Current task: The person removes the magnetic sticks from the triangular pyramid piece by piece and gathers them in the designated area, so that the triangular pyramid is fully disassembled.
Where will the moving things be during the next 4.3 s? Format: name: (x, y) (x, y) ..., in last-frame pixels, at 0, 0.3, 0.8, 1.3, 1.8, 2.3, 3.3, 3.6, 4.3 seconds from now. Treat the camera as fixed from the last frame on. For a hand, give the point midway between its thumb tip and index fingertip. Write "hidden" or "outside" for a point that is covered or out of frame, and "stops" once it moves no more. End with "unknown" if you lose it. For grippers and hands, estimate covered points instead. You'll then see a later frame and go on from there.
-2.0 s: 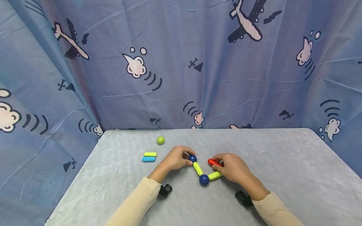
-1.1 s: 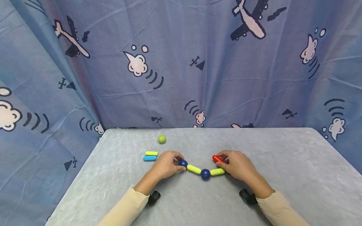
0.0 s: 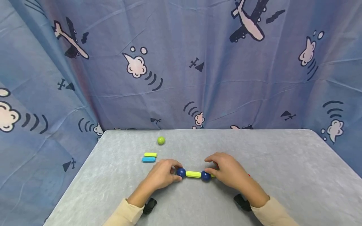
right hand: (211, 166) (203, 173) (199, 176) stops

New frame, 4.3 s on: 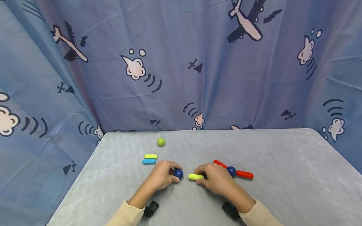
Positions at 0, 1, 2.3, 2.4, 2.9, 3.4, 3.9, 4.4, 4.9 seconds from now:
dark blue magnetic ball: (178, 175) (173, 155) (170, 141) stops
short yellow magnetic stick: (196, 177) (199, 180) (195, 178) (195, 177) (195, 177) (195, 177) (194, 179) (189, 183) (189, 183)
dark blue magnetic ball: (205, 176) (211, 180) (207, 180) (208, 179) (207, 179) (207, 179) (206, 180) (202, 184) (202, 185)
short yellow magnetic stick: hidden (220, 177) (217, 177) (217, 177) (217, 177) (216, 177) (215, 179) (212, 182) (211, 182)
red magnetic stick: (220, 164) (218, 163) (217, 163) (217, 163) (217, 163) (216, 162) (215, 164) (211, 167) (212, 167)
left hand: (187, 174) (183, 155) (178, 140) (178, 141) (178, 142) (178, 145) (192, 174) (196, 183) (196, 184)
right hand: (201, 179) (216, 181) (215, 179) (215, 179) (214, 179) (214, 179) (212, 181) (209, 184) (207, 185)

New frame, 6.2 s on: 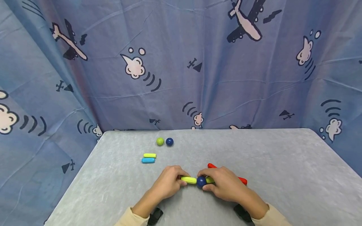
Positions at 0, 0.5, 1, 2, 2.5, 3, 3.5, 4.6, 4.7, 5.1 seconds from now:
short yellow magnetic stick: (189, 180) (189, 181) (183, 179) (178, 175) (167, 169) (149, 165) (145, 166) stops
left hand: (195, 180) (195, 181) (189, 179) (184, 175) (174, 171) (155, 166) (150, 166) stops
right hand: (206, 183) (206, 184) (209, 182) (215, 180) stops

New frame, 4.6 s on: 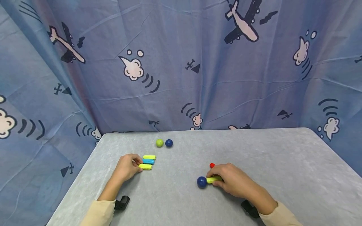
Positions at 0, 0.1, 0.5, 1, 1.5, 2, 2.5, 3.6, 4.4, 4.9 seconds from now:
dark blue magnetic ball: (202, 182) (202, 182) (202, 182) (201, 182) (200, 182) (197, 184) (195, 184) (192, 183) (191, 182) (183, 178)
short yellow magnetic stick: (213, 180) (213, 180) (213, 180) (213, 180) (211, 181) (208, 183) (207, 183) (205, 183) (204, 183) (211, 180)
left hand: (148, 167) (148, 167) (148, 167) (148, 165) (187, 174) (205, 185) (203, 185) (200, 183) (199, 182) (191, 178)

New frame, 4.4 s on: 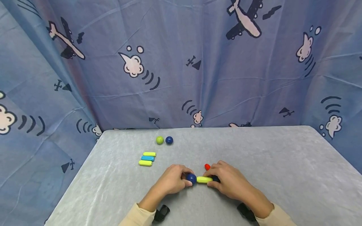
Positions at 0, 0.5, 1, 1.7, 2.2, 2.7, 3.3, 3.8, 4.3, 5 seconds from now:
dark blue magnetic ball: (191, 180) (183, 175) (183, 176) (183, 176) (180, 167) (179, 155) (180, 150) (180, 144) (179, 139) (179, 139)
short yellow magnetic stick: (204, 180) (211, 177) (208, 181) (208, 181) (207, 181) stops
left hand: (199, 179) (191, 175) (191, 175) (191, 175) (188, 167) (187, 155) (189, 149) (188, 144) (187, 139) (186, 139)
right hand: (211, 181) (218, 179) (215, 181) (220, 178) stops

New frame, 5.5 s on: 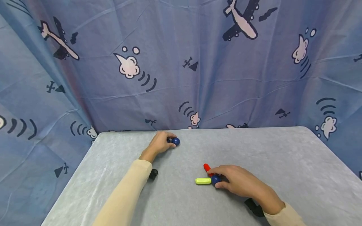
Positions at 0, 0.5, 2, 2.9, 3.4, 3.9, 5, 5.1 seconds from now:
left hand: (183, 141) (184, 141) (198, 189) (196, 189) stops

